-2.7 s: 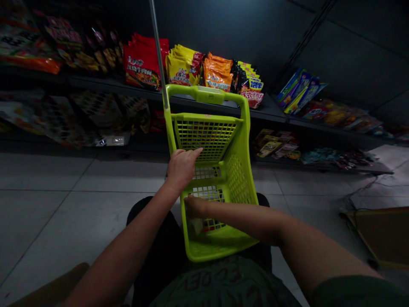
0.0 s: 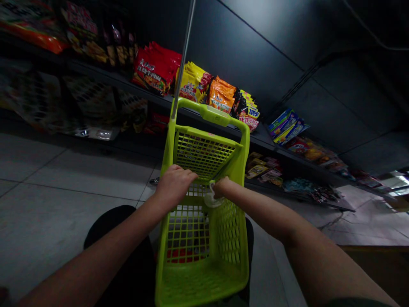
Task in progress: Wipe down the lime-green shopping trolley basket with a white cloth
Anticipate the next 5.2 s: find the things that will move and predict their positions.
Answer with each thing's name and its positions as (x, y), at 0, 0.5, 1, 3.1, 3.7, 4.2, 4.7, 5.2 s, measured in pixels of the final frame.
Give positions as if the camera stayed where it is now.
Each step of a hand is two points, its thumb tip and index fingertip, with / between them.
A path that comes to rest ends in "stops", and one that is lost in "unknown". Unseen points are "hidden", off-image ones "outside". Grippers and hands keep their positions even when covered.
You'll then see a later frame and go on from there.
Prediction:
lime-green shopping trolley basket with hinged mesh flap: (203, 183) (202, 178) (204, 177) (221, 179) (222, 185) (210, 188) (210, 188) (208, 185)
white cloth: (212, 198) (211, 186) (209, 233) hidden (253, 174) (220, 165) (182, 147) (178, 130)
left hand: (190, 179)/(197, 179) (191, 179)/(196, 179) (190, 178)/(198, 177) (221, 161)/(210, 167) (182, 182)/(175, 165) (182, 192)/(186, 180) (199, 223)/(194, 191) (195, 220)/(196, 212)
right hand: (216, 196)/(212, 193) (211, 187)/(208, 188) (207, 221)/(202, 223) unknown

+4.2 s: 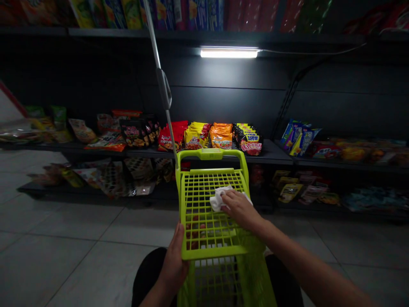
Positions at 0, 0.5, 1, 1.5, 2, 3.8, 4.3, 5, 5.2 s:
lime-green shopping trolley basket with hinged mesh flap: (213, 222) (213, 222) (213, 220) (215, 218) (218, 218) (217, 216) (222, 215) (217, 220) (213, 219)
white cloth: (222, 199) (188, 190) (184, 178) (217, 164) (191, 220) (203, 167) (236, 166) (195, 169) (189, 168)
left hand: (186, 229)/(194, 218) (206, 259)/(199, 227) (206, 257)/(205, 248) (209, 255)/(207, 246) (207, 257)/(207, 247) (205, 244)/(188, 211) (206, 243)/(191, 210) (206, 254)/(188, 217) (202, 259)/(185, 222)
right hand: (222, 209)/(219, 201) (192, 189)/(187, 186) (192, 184)/(188, 175) (221, 171)/(216, 165) (197, 221)/(190, 221) (206, 175)/(200, 170) (241, 171)/(240, 166) (195, 168)/(194, 166) (190, 177)/(186, 176)

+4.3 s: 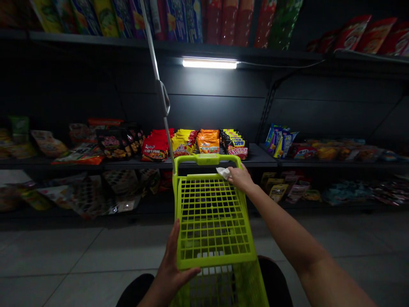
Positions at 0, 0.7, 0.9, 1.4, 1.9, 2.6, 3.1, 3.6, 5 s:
lime-green shopping trolley basket with hinged mesh flap: (211, 227) (206, 233) (202, 233) (199, 230) (207, 236) (205, 230) (203, 232) (206, 235) (203, 231)
white cloth: (224, 172) (181, 179) (175, 178) (191, 154) (224, 174) (210, 247) (226, 202) (172, 256) (219, 194)
left hand: (195, 262)/(177, 226) (195, 275)/(173, 234) (191, 281)/(170, 240) (187, 283)/(166, 242) (190, 286)/(172, 243) (189, 278)/(167, 239) (189, 275)/(168, 237) (194, 273)/(158, 238) (193, 270)/(164, 233)
right hand: (228, 178)/(228, 172) (181, 178)/(181, 176) (176, 188)/(171, 188) (196, 164)/(192, 156) (227, 175)/(224, 175) (223, 259)/(211, 242) (230, 219)/(223, 216) (175, 290)/(167, 283) (224, 196)/(220, 182)

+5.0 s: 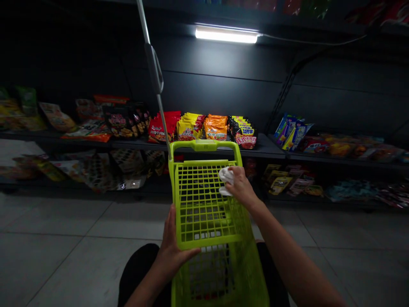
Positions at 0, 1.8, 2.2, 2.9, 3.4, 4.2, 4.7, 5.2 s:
white cloth: (226, 179) (198, 194) (196, 199) (187, 210) (231, 209) (192, 229) (235, 216) (232, 229)
right hand: (230, 181)/(227, 168) (202, 199)/(194, 191) (201, 201)/(193, 189) (192, 217)/(186, 205) (230, 212)/(222, 203) (196, 239)/(187, 227) (241, 231)/(230, 214) (237, 239)/(223, 227)

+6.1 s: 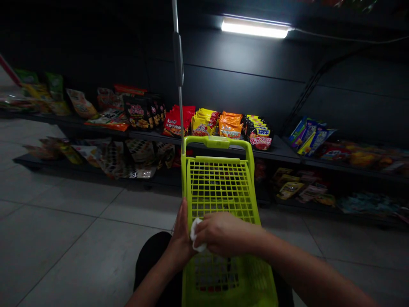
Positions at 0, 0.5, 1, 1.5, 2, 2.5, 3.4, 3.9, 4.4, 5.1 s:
lime-green shopping trolley basket with hinged mesh flap: (219, 205) (219, 208) (220, 208) (221, 208) (221, 207) (223, 210) stops
white cloth: (197, 234) (202, 185) (212, 166) (211, 233) (214, 179) (224, 171) (227, 166) (235, 237) (232, 183) (237, 171)
right hand: (204, 238)/(198, 243) (203, 199)/(201, 199) (213, 176)/(206, 174) (220, 244)/(211, 246) (216, 189)/(212, 189) (226, 184)/(217, 180) (231, 174)/(224, 169) (245, 248)/(235, 249) (236, 192)/(228, 191) (241, 178)/(234, 170)

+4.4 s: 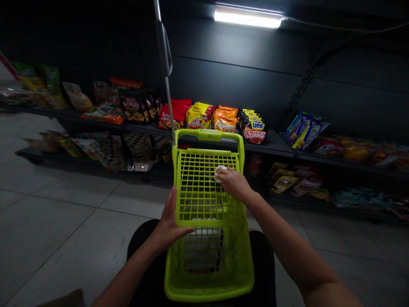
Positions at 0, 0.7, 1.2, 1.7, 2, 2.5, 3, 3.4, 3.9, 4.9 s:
white cloth: (220, 173) (225, 162) (231, 222) (229, 167) (235, 216) (234, 159) (242, 226) (216, 164) (215, 159) (232, 161)
right hand: (223, 182)/(216, 180) (229, 168)/(222, 161) (239, 231)/(226, 226) (231, 173)/(225, 172) (240, 224)/(231, 221) (235, 165)/(230, 162) (249, 238)/(236, 230) (220, 167)/(216, 157) (214, 165)/(214, 156) (233, 159)/(231, 155)

